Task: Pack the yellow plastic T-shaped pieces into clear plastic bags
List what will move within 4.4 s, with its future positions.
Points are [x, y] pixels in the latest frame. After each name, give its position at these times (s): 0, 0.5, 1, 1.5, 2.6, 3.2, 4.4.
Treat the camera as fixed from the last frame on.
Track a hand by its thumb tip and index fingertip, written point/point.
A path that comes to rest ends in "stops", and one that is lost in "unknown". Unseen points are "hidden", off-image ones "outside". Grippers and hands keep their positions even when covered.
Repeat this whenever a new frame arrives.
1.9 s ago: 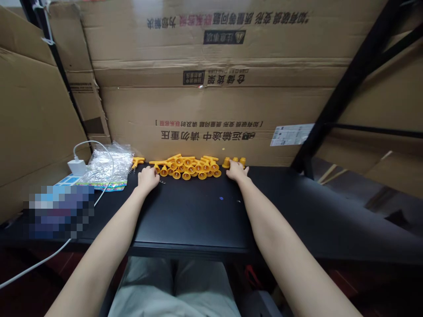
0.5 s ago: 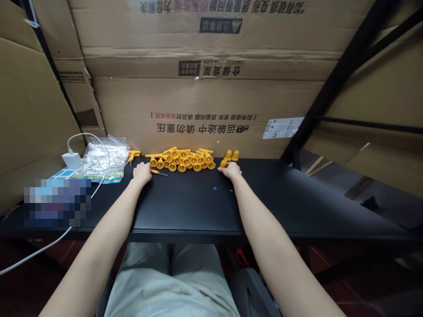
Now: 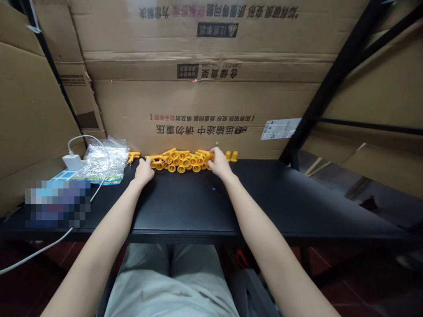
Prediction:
yellow T-handle corkscrew: [151, 165] [160, 164] [166, 167] [165, 166] stops
yellow bell-shaped plastic sleeve: [210, 157] [185, 167] [184, 166] [182, 165] stops
left hand: [150, 168]/[153, 163] [155, 168]/[159, 165] [166, 171]/[168, 166] [165, 170]/[167, 165] [166, 168]/[169, 163] [165, 168]/[167, 162] [168, 169]/[168, 163]
right hand: [209, 160]/[208, 153] [187, 170]/[185, 164] [186, 170]/[183, 163] [184, 163]/[187, 163] [187, 159]/[190, 168] [185, 167]/[187, 160] [186, 161]/[187, 167]

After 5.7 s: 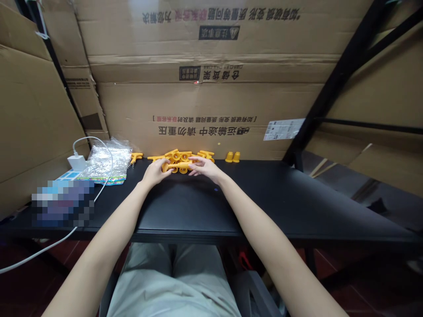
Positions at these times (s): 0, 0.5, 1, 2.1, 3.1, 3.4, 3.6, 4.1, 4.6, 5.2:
yellow T-handle corkscrew: [171, 166] [171, 166] [172, 163] [190, 151] hidden hidden hidden hidden hidden hidden
yellow bell-shaped plastic sleeve: [184, 166] [185, 165] [188, 161] [195, 155] hidden hidden hidden hidden hidden hidden
yellow T-handle corkscrew: [134, 158] [134, 158] [134, 158] [134, 158] [143, 162] [147, 166] [150, 169] [149, 172] [154, 172] [154, 165]
yellow bell-shaped plastic sleeve: [229, 157] [229, 157] [229, 157] [229, 157] [229, 157] [229, 157] [228, 155] [227, 162] [221, 148] [179, 166]
left hand: [171, 169]/[170, 165] [172, 169]/[170, 165] [172, 168]/[167, 153] [145, 168]/[141, 167] [155, 168]/[154, 170] [162, 168]/[162, 171] [167, 171]/[168, 175] [161, 173]/[166, 174] [147, 171]/[150, 169] [148, 167]/[153, 162]
right hand: [187, 164]/[187, 161] [188, 161]/[185, 164] [191, 156]/[193, 157] [193, 157]/[191, 147] [225, 162]/[226, 157] [223, 158]/[226, 155] [223, 157]/[225, 157] [220, 167]/[223, 163] [218, 151]/[220, 148] [184, 171]/[179, 161]

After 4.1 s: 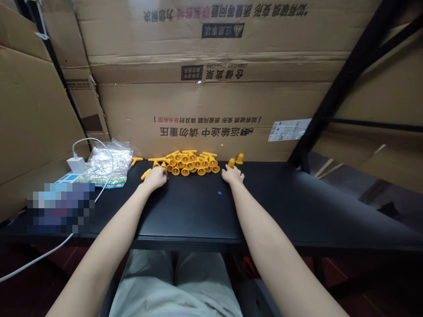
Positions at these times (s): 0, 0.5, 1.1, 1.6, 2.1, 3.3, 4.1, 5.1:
yellow T-handle corkscrew: [149, 174] [154, 174] [155, 167] [159, 166] [167, 168] stops
yellow bell-shaped plastic sleeve: [231, 164] [225, 150] [180, 169] [179, 168] [183, 167] stops
left hand: [163, 176]/[167, 177] [148, 173]/[151, 171] [149, 169]/[154, 164] [153, 168]/[158, 164] [165, 171]/[167, 166] [164, 171]/[166, 165] [166, 170]/[166, 165] [168, 171]/[167, 165]
right hand: [223, 169]/[226, 165] [221, 153]/[223, 149] [186, 173]/[180, 163] [184, 173]/[180, 162] [188, 170]/[181, 162] [184, 165]/[188, 167] [184, 170]/[186, 162] [183, 165]/[187, 169]

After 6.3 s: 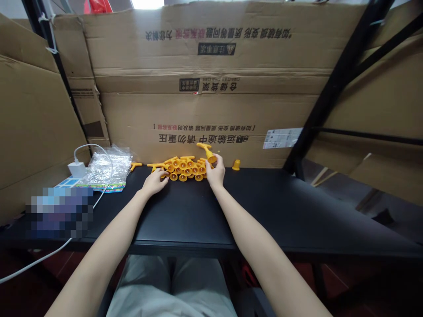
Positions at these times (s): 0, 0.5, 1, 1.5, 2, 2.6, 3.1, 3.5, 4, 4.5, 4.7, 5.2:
yellow T-handle corkscrew: [206, 149] [192, 159] [186, 158] stops
yellow bell-shaped plastic sleeve: [211, 158] [198, 164] [192, 165] [192, 165] [192, 165] [192, 165] [192, 165] [192, 165] [192, 165] [192, 165] hidden hidden
yellow T-handle corkscrew: [135, 165] [135, 165] [135, 165] [134, 165] [139, 168] [150, 175] [156, 180] [156, 180] [157, 179] [157, 173] [157, 170] [160, 169]
yellow bell-shaped plastic sleeve: [237, 165] [237, 165] [237, 165] [237, 165] [237, 165] [237, 165] [236, 165] [237, 163] [233, 167] [213, 157] [194, 162] [184, 175]
left hand: [168, 178]/[169, 176] [168, 179]/[170, 178] [146, 178]/[138, 173] [142, 177]/[136, 176] [150, 178]/[147, 177] [165, 179]/[163, 186] [151, 181]/[153, 177] [152, 181]/[153, 178] [151, 182]/[154, 178] [154, 176]/[156, 171] [153, 174]/[155, 167] [156, 172]/[160, 166]
right hand: [207, 161]/[211, 155] [201, 172]/[198, 156] [217, 169]/[218, 159] [220, 170]/[220, 163] [218, 170]/[217, 163] [232, 174]/[231, 169] [233, 171]/[233, 167] [230, 167]/[232, 165] [228, 171]/[228, 169] [211, 159]/[216, 152] [195, 169]/[196, 160] [189, 179]/[183, 171]

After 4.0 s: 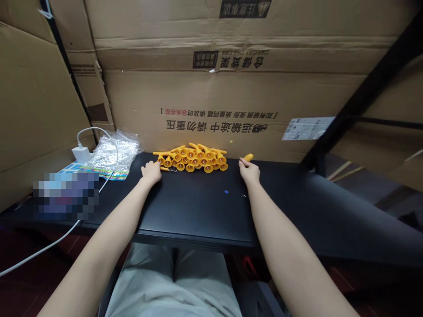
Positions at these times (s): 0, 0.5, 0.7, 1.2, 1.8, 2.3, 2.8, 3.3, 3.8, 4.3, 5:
yellow T-handle corkscrew: [163, 168] [164, 162] [164, 158] [168, 157] [169, 157] [169, 157] [175, 158] [176, 162] stops
yellow bell-shaped plastic sleeve: [247, 158] [228, 145] [205, 151] [193, 164] [197, 162] stops
left hand: [157, 171]/[160, 167] [161, 165]/[162, 159] [159, 163]/[162, 155] [162, 161]/[167, 154] [164, 161]/[168, 154] [165, 161]/[168, 154] [169, 162]/[172, 156] [172, 166]/[174, 160] stops
right hand: [240, 162]/[240, 160] [224, 149]/[230, 140] [205, 159]/[207, 148] [197, 169]/[192, 160] [203, 167]/[197, 158] [204, 167]/[198, 157] [199, 168]/[195, 158] [198, 169]/[195, 159] [200, 153]/[200, 169] [196, 162]/[200, 163] [202, 155]/[201, 163]

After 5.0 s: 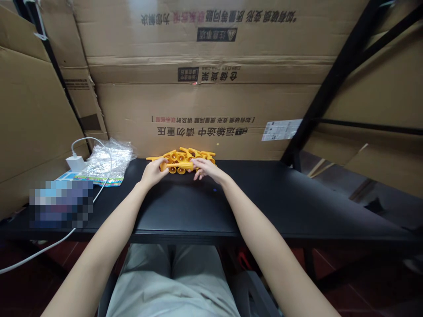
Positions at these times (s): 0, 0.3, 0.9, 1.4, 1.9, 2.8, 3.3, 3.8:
right hand: [190, 158]/[190, 165] [187, 159]/[193, 168] [191, 153]/[189, 170] [185, 168]/[186, 161] [185, 167]/[187, 163] [186, 159]/[190, 168] stops

